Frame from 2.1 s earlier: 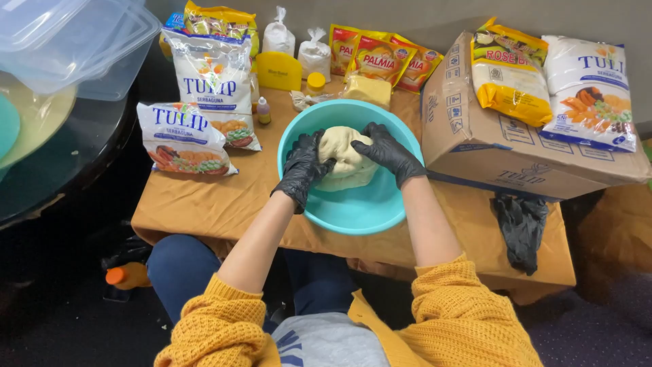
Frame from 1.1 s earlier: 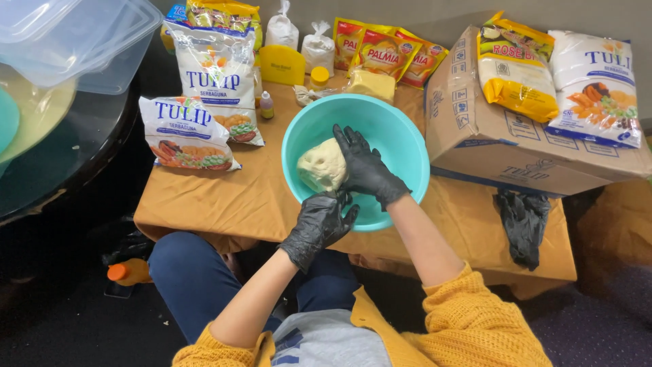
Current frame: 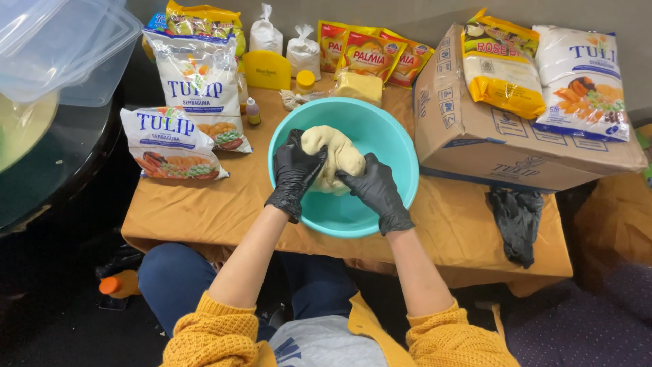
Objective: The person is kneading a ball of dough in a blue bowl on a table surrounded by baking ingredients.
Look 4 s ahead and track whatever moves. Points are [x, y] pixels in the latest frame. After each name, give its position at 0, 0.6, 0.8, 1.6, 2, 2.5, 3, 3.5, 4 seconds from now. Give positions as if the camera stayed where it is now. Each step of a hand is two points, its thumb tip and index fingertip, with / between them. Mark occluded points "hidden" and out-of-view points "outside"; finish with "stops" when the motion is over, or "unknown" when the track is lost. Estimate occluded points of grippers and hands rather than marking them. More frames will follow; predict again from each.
ball of pale dough: [331, 158] [347, 166] [345, 167] [336, 171] [340, 169] [340, 155] [333, 176] [326, 174] [326, 170]
left hand: [327, 148]/[302, 134] [362, 176]/[355, 166] [361, 191]/[326, 132] [348, 167]/[314, 150] [336, 142]/[327, 159] [329, 162]/[324, 136] [331, 186]/[333, 139] [321, 192]/[322, 137] [323, 169]/[311, 129]
right hand: [333, 174]/[356, 172] [376, 167]/[372, 155] [365, 178]/[380, 157] [338, 171]/[376, 155] [354, 151]/[367, 174] [351, 174]/[381, 119] [334, 180]/[347, 172] [324, 208]/[336, 133] [314, 186]/[329, 125]

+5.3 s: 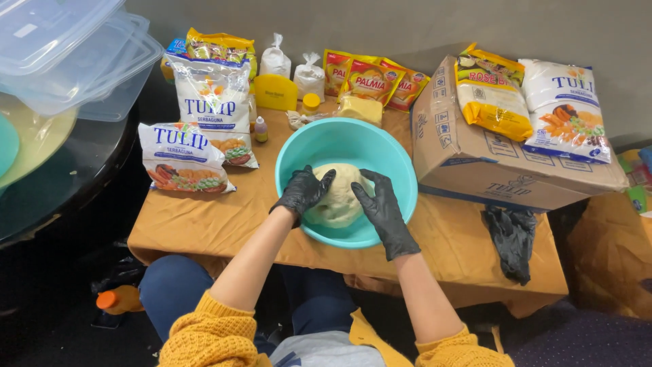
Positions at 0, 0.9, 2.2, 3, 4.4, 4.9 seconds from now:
ball of pale dough: [335, 195] [349, 180] [342, 191] [336, 178] [343, 173] [336, 192]
left hand: [335, 172]/[309, 169] [335, 148]/[327, 156] [352, 191]/[348, 165] [330, 168]/[328, 146] [341, 248]/[326, 234] [338, 225]/[336, 201]
right hand: [351, 183]/[362, 171] [344, 161]/[357, 175] [358, 193]/[340, 157] [334, 178]/[342, 141] [345, 162]/[362, 152] [359, 212]/[354, 191]

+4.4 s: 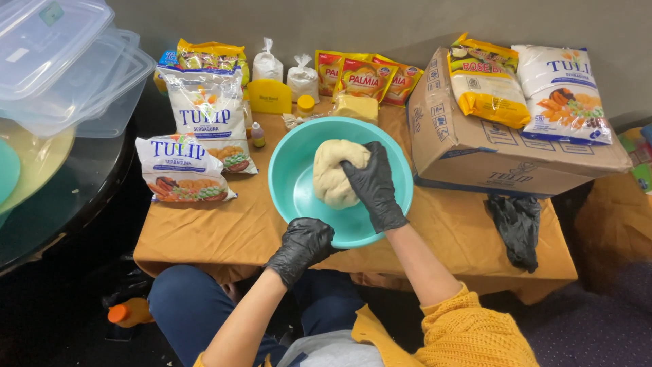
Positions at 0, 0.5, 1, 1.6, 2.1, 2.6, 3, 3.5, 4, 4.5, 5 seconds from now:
ball of pale dough: [339, 173] [333, 192] [337, 185] [335, 186] [332, 203] [332, 203] [332, 203] [332, 203] [332, 203] [325, 197] [320, 205]
left hand: [344, 247]/[328, 235] [339, 225]/[335, 201] [354, 188]/[343, 186] [341, 184]/[338, 176] [304, 138]/[294, 119] [264, 133]/[271, 116] [365, 207]/[350, 162] [361, 216]/[362, 207] [364, 233]/[360, 210] [362, 254]/[342, 246] [364, 248]/[350, 239]
right hand: [342, 161]/[359, 149] [360, 210]/[354, 190] [361, 205]/[362, 187] [350, 190]/[362, 171] [305, 211]/[306, 194] [291, 239]/[288, 238] [358, 152]/[380, 132] [389, 145]/[385, 133] [325, 164]/[350, 123] [296, 194]/[303, 164] [335, 221]/[336, 190]

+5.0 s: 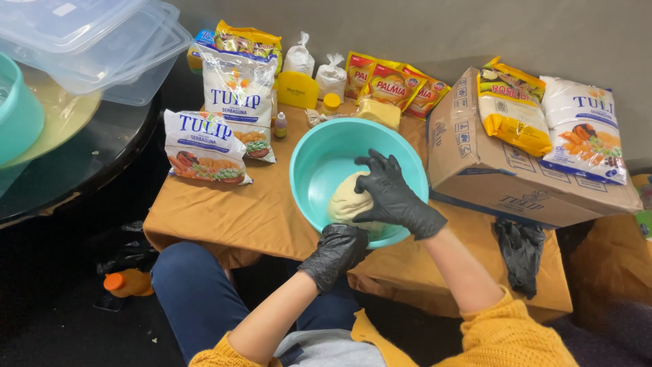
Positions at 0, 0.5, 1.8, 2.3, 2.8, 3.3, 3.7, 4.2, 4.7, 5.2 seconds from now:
ball of pale dough: [354, 201] [355, 200] [345, 182] [356, 161] [356, 180] [341, 177] [354, 195] [348, 193] [358, 193] [355, 184]
right hand: [353, 221]/[358, 190] [353, 190]/[369, 171] [332, 209]/[322, 170] [353, 162]/[379, 149] [366, 201]/[386, 179] [305, 167]/[327, 154] [371, 216]/[369, 188] [338, 209]/[320, 160] [355, 193]/[371, 170] [370, 212]/[364, 201]

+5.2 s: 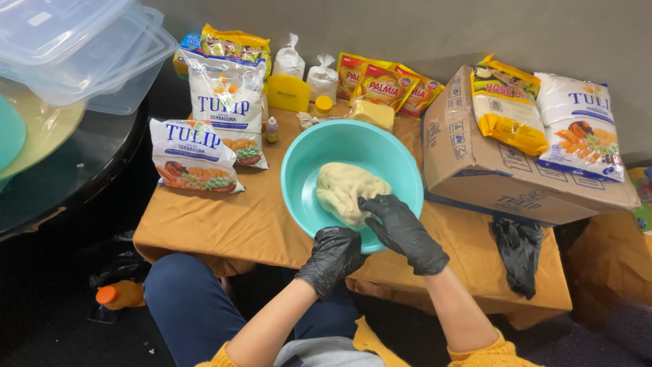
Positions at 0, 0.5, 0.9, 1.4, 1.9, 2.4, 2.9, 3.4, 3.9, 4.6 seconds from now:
ball of pale dough: [349, 193] [338, 189] [351, 199] [344, 180] [334, 184] [335, 195] [338, 193] [338, 196] [335, 201] [344, 172]
right hand: [366, 217]/[360, 206] [309, 200]/[317, 156] [343, 198]/[344, 172] [349, 191]/[369, 165] [316, 190]/[331, 146] [344, 194]/[333, 170] [344, 191]/[350, 172] [351, 204]/[339, 178] [320, 223]/[308, 170] [352, 184]/[365, 161]

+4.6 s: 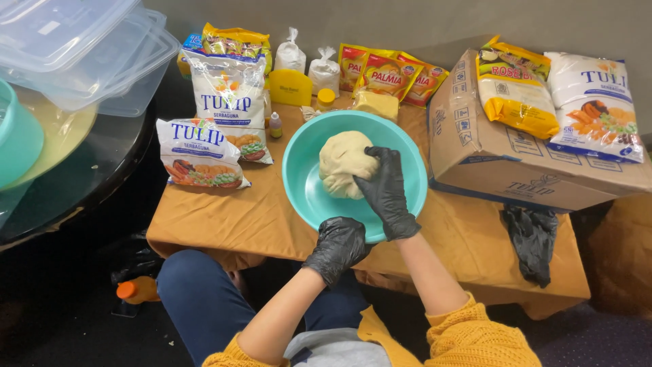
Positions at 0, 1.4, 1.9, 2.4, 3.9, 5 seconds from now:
ball of pale dough: [347, 164] [346, 188] [356, 194] [351, 191] [352, 187] [339, 184]
left hand: [374, 250]/[358, 240] [373, 249]/[355, 240] [354, 191]/[349, 179] [343, 176]/[333, 166] [337, 215]/[343, 164] [342, 212]/[335, 196]
right hand: [356, 175]/[368, 152] [327, 184]/[322, 162] [369, 191]/[374, 170] [350, 182]/[390, 165] [357, 208]/[355, 174] [336, 166]/[323, 147]

